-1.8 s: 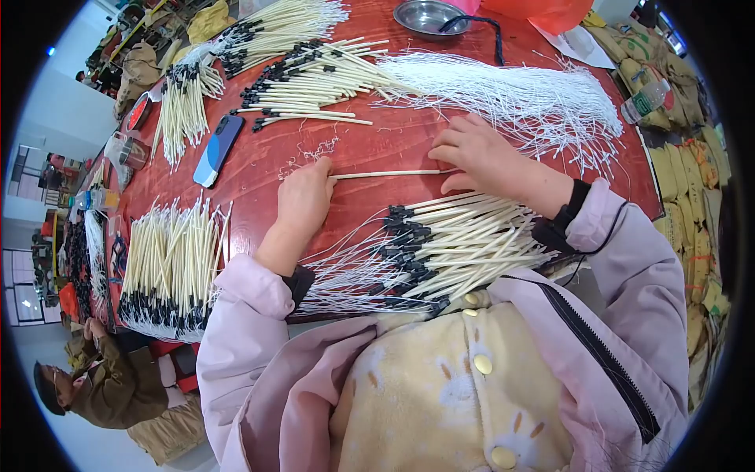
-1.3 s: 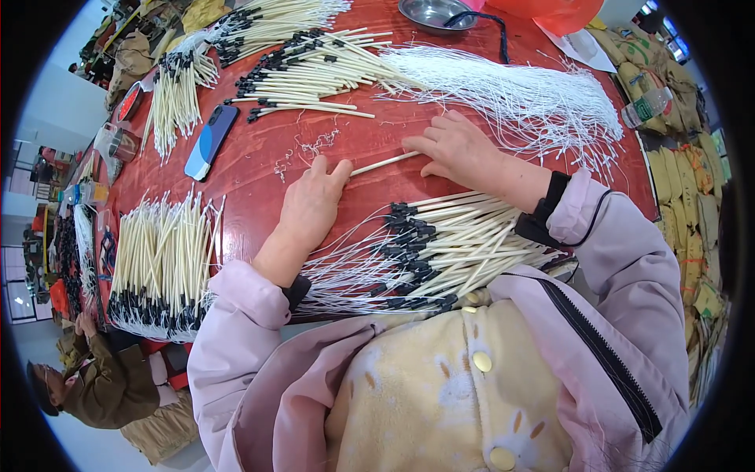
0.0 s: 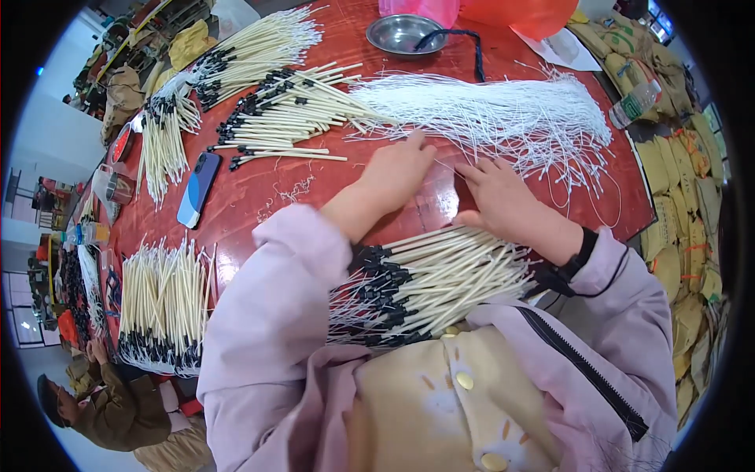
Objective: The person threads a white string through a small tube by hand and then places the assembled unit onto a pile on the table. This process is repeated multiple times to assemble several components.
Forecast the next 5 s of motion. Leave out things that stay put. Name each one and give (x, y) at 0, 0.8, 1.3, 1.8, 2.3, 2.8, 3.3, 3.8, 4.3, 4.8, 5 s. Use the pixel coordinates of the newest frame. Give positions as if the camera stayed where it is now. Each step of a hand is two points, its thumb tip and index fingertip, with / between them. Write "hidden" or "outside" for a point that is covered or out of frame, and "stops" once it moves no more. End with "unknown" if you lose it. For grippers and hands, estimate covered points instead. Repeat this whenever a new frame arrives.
cream tube with black tip: hidden hidden hidden hidden (246, 255) (258, 258) (314, 227) (373, 203) (397, 197) (435, 231) (435, 231)
white string: (446, 165) (414, 194) (378, 216) (377, 216) (376, 209) (377, 209) (389, 204) (362, 205) (329, 207) hidden hidden
left hand: (420, 171)/(419, 158) (379, 196)/(370, 198) (303, 230)/(294, 236) (344, 150)/(346, 143) (286, 232)/(287, 223) (294, 240)/(295, 231) (354, 215)/(354, 212) (337, 208)/(321, 188) (217, 222)/(212, 222) (202, 281)/(194, 271) (373, 208)/(375, 187)
right hand: (459, 221)/(472, 179) (465, 249)/(456, 183) (467, 255)/(467, 193) (464, 256)/(468, 195) (461, 249)/(467, 193) (458, 251)/(465, 195) (454, 255)/(456, 193) (433, 201)/(424, 168) (466, 191)/(470, 191) (507, 247)/(504, 229) (485, 222)/(479, 195)

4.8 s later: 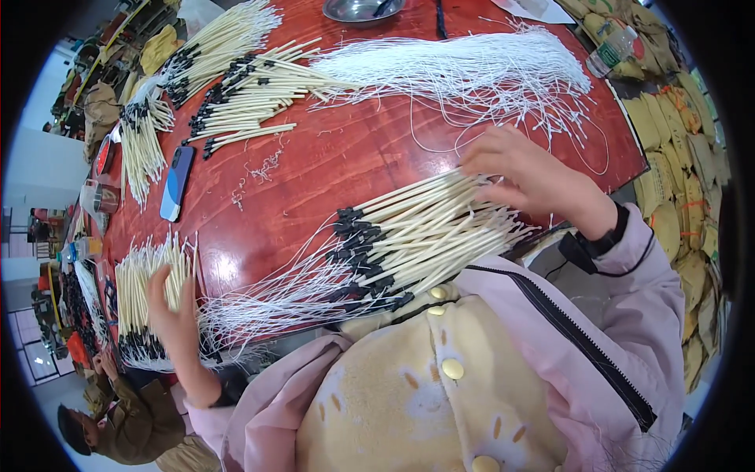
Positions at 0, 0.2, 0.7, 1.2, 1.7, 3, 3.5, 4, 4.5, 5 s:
cream tube with black tip: hidden hidden (250, 137) (250, 137) (250, 137) (252, 135) (233, 174) (233, 252) (236, 245) (263, 222)
white string: hidden hidden (442, 143) (363, 158) (355, 176) (360, 178) (354, 173) (353, 169) (351, 169) (350, 156)
left hand: (184, 275)/(176, 267) (337, 176)/(337, 156) (420, 155)/(414, 145) (267, 196)/(265, 201) (282, 213)/(277, 221) (282, 126)/(286, 118) (273, 158)/(278, 148) (257, 227)/(256, 220) (263, 220)/(262, 212) (284, 193)/(284, 190)
right hand: (482, 199)/(476, 181) (458, 178)/(448, 151) (461, 196)/(460, 162) (475, 161)/(475, 132) (457, 175)/(444, 126) (450, 194)/(449, 147) (450, 187)/(448, 146) (449, 192)/(445, 145) (444, 198)/(444, 147) (446, 200)/(446, 157)

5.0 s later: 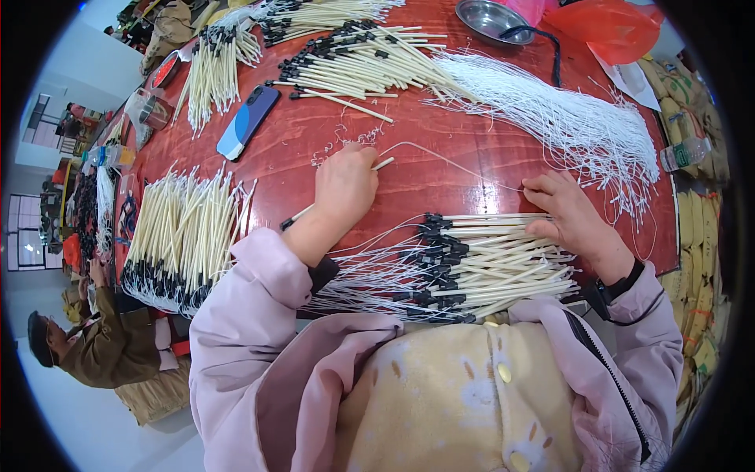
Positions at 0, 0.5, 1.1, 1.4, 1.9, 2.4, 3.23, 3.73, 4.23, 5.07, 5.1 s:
cream tube with black tip: (337, 192) (318, 203) (325, 204) (329, 204) (336, 205) (428, 175) (464, 189) (493, 215) hidden hidden hidden
white string: (448, 160) (442, 160) (442, 156) (450, 168) (455, 189) (435, 187) (395, 183) hidden hidden hidden hidden
left hand: (368, 171)/(370, 168) (342, 184)/(343, 178) (359, 170)/(374, 146) (370, 172)/(401, 150) (375, 195)/(384, 182) (472, 181)/(475, 171) (285, 140)/(289, 139) (218, 231)/(204, 216) (484, 124)/(483, 118) (401, 185)/(398, 178) (401, 185)/(398, 178)
right hand: (526, 237)/(532, 195) (529, 230)/(532, 196) (524, 231)/(532, 197) (523, 231)/(532, 197) (523, 233)/(528, 191) (502, 229)/(500, 183) (530, 188)/(534, 188) (559, 261)/(560, 241) (544, 209)/(542, 170) (510, 201)/(508, 155) (508, 203)/(507, 156)

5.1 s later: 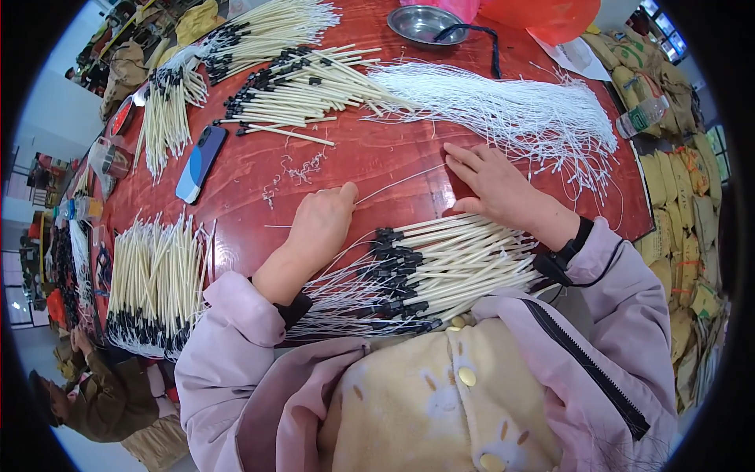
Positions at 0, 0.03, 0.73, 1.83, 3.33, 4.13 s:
cream tube with black tip: (287, 133) (287, 133) (287, 133) (277, 137) (244, 242) (244, 233)
left hand: (349, 207)/(345, 200) (350, 207)/(346, 200) (305, 216)/(299, 225) (310, 138)/(312, 130) (274, 224)/(270, 218) (274, 222)/(271, 217)
right hand: (460, 202)/(451, 158) (458, 204)/(450, 158) (481, 209)/(482, 158) (468, 237)/(465, 169) (460, 241)/(471, 178) (455, 240)/(473, 185)

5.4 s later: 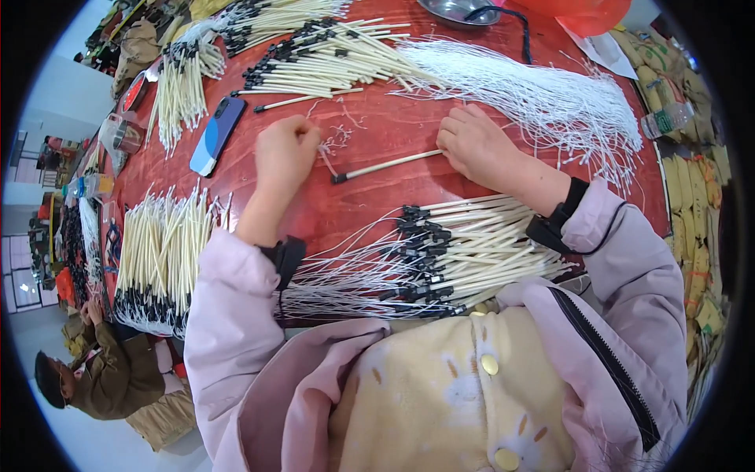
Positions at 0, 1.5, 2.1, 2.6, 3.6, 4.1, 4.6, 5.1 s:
cream tube with black tip: hidden hidden hidden hidden (269, 229) (278, 220) (308, 202) (401, 162)
white string: hidden (452, 150) (417, 167) (416, 176) (413, 170) (410, 171) (421, 165) (470, 145)
left hand: (315, 130)/(309, 129) (388, 169)/(383, 164) (343, 194)/(339, 193) (336, 96)/(333, 88) (316, 203)/(316, 198) (323, 197)/(323, 190) (352, 184)/(353, 180) (405, 139)/(400, 136)
right hand: (448, 154)/(448, 148) (514, 191)/(508, 146) (493, 199)/(494, 148) (491, 202)/(494, 149) (490, 186)/(492, 146) (489, 192)/(491, 148) (488, 204)/(494, 147) (477, 175)/(471, 123)

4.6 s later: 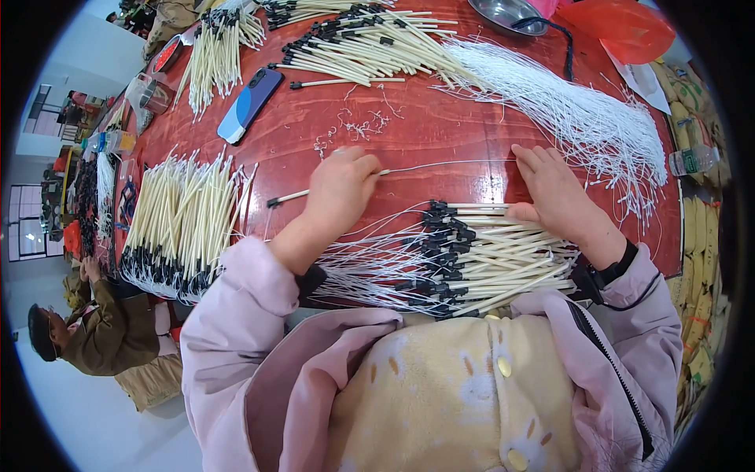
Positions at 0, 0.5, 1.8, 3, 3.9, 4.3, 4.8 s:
cream tube with black tip: (328, 186) (428, 157) (505, 207) hidden hidden hidden hidden
cream tube with black tip: hidden hidden hidden hidden hidden (326, 71) (293, 181)
white string: (446, 163) (498, 150) hidden hidden hidden hidden hidden
white string: hidden hidden hidden (468, 162) (434, 167) (435, 165) (433, 159)
left hand: (374, 173)/(375, 169) (434, 135)/(428, 131) (200, 249)/(192, 237) (447, 166)/(442, 161) (353, 94)/(355, 83) (367, 80)/(371, 75) (347, 167)/(352, 159)
right hand: (508, 211)/(521, 154) (501, 180)/(501, 128) (550, 264)/(557, 253) (506, 209)/(506, 159) (508, 214)/(516, 167) (508, 207)/(517, 167) (506, 202)/(514, 166)

